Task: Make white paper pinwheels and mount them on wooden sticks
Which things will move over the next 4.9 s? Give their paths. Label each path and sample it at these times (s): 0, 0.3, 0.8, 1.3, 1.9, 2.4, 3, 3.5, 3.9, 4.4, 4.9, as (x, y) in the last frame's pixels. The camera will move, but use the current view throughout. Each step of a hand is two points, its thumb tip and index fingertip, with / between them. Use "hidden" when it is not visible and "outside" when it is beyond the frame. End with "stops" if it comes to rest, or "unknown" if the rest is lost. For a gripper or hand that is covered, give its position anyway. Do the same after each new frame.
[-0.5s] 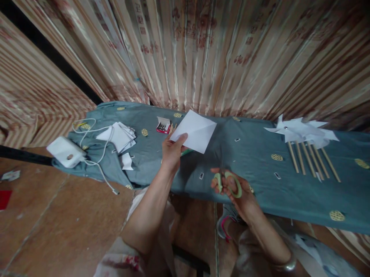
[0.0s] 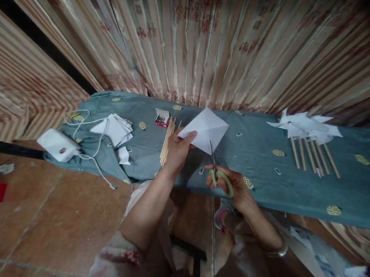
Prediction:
white paper square: (206, 129) (207, 130) (208, 130) (207, 130) (211, 134) (210, 134) (213, 135) stops
left hand: (198, 131)/(195, 130) (200, 132)/(195, 130) (200, 133)/(196, 130) (200, 132)/(195, 130) (203, 135)/(199, 133) (203, 135)/(199, 133) (205, 136)/(200, 135) stops

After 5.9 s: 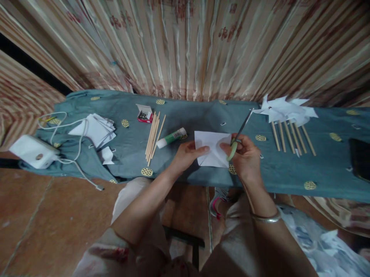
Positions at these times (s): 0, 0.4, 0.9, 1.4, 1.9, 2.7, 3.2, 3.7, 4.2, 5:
white paper square: (213, 148) (218, 147) (229, 139) (213, 132) (192, 121) (192, 121) (193, 122) (193, 122) (193, 122) (196, 124)
green-handled scissors: (238, 136) (245, 136) (263, 129) (243, 128) (213, 147) (202, 161) (202, 160) stops
left hand: (211, 150)/(209, 148) (212, 155)/(209, 159) (206, 150)/(206, 154) (220, 152)/(214, 149) (193, 133)/(191, 134) (193, 132)/(191, 131) (193, 133)/(192, 132) (194, 132)/(193, 131) (193, 133)/(192, 132) (195, 135)/(194, 134)
right hand: (220, 144)/(229, 139) (228, 142)/(237, 138) (241, 136)/(251, 133) (225, 130)/(233, 132) (208, 150)/(203, 150) (193, 168)/(194, 166) (192, 168)/(194, 165) (193, 167)/(194, 165) (194, 167)/(194, 166) (194, 168)/(197, 163)

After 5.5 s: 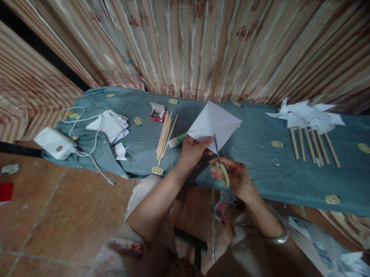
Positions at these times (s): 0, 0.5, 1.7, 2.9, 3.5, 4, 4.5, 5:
white paper square: (213, 126) (215, 127) (210, 122) (240, 143) (224, 135) (207, 124) stops
green-handled scissors: (219, 161) (219, 160) (218, 164) (275, 141) (260, 141) (221, 162) stops
left hand: (212, 138)/(211, 137) (215, 139)/(212, 140) (208, 134)/(207, 135) (221, 149)/(219, 153) (216, 135)/(218, 138) (197, 127)/(204, 129) (199, 129)/(206, 133) (199, 127)/(207, 132)
right hand: (210, 169)/(211, 165) (210, 168)/(213, 165) (211, 173)/(211, 170) (251, 145)/(259, 142) (241, 142)/(245, 141) (217, 170)/(211, 166) stops

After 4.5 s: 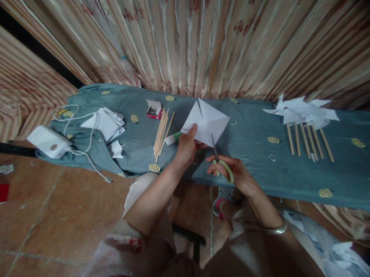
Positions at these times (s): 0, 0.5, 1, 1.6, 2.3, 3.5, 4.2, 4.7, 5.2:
white paper square: (205, 122) (205, 122) (204, 122) (206, 124) (208, 125) (209, 126) (209, 126) (207, 125) (217, 137)
green-handled scissors: (217, 158) (217, 157) (217, 158) (217, 157) (218, 157) (218, 157) (218, 156) (217, 160) (268, 142)
left hand: (195, 125)/(203, 130) (195, 124)/(203, 128) (195, 125)/(203, 128) (196, 126)/(203, 129) (199, 127)/(205, 130) (201, 125)/(206, 131) (201, 126)/(206, 131) (200, 123)/(203, 130) (212, 132)/(211, 136)
right hand: (213, 166)/(208, 163) (211, 166)/(207, 164) (211, 167)/(209, 164) (211, 167)/(209, 164) (211, 166)/(210, 164) (211, 166)/(211, 163) (210, 168)/(211, 162) (209, 170)/(208, 167) (248, 148)/(250, 144)

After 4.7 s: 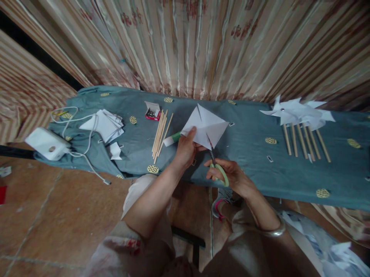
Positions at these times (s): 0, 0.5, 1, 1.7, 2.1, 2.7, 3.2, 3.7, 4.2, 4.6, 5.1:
white paper square: (205, 127) (215, 138) (227, 146) (223, 136) (209, 124) (209, 124) (210, 125) (210, 124) (210, 124) (212, 126) (216, 128)
green-handled scissors: (214, 162) (265, 143) (254, 141) (245, 143) (230, 154) (218, 162) stops
left hand: (197, 125)/(201, 131) (210, 134)/(209, 137) (218, 137)/(221, 144) (223, 147)/(219, 146) (210, 135)/(207, 135) (210, 135)/(206, 136) (210, 136)/(208, 137) (211, 136)/(207, 136) (210, 136)/(208, 136) (212, 138)/(209, 138) (214, 141)/(211, 141)
right hand: (207, 171)/(207, 168) (245, 149)/(247, 145) (235, 148)/(241, 142) (227, 146)/(233, 145) (217, 159)/(218, 156) (210, 167)/(207, 167) (210, 167)/(207, 167) (210, 168)/(208, 167) (209, 169)/(210, 167) stops

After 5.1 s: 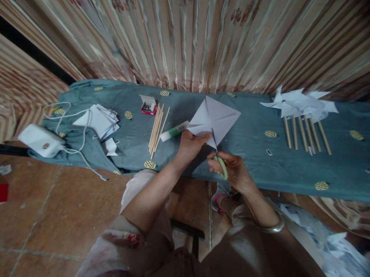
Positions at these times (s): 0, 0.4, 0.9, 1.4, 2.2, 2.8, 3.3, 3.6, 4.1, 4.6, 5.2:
white paper square: (213, 122) (212, 121) (213, 123) (213, 123) (212, 121) (212, 122) (207, 118) (213, 130) (219, 145) (217, 145) (214, 146)
green-handled scissors: (218, 155) (218, 155) (218, 155) (218, 155) (219, 155) (219, 155) (221, 160) (247, 150) (251, 147) (251, 146) (255, 147)
green and white glue stick: (175, 131) (175, 131) (175, 131) (175, 131) (175, 131) (175, 131) (175, 131) (175, 131) (175, 131) (181, 132) (188, 134)
left hand: (212, 134)/(208, 134) (211, 134)/(208, 135) (212, 136)/(208, 138) (211, 136)/(207, 139) (211, 135)/(208, 136) (211, 134)/(208, 136) (207, 131)/(205, 129) (213, 139)/(210, 137) (212, 152)/(209, 137) (177, 136)/(177, 127) (183, 142)/(180, 134)
right hand: (206, 163)/(209, 160) (206, 164)/(210, 160) (206, 165)/(210, 160) (205, 164)/(211, 160) (205, 165)/(212, 162) (205, 164)/(213, 163) (211, 169)/(215, 162) (247, 157)/(252, 152) (253, 153)/(259, 147) (255, 151)/(257, 146) (222, 146)/(221, 140)

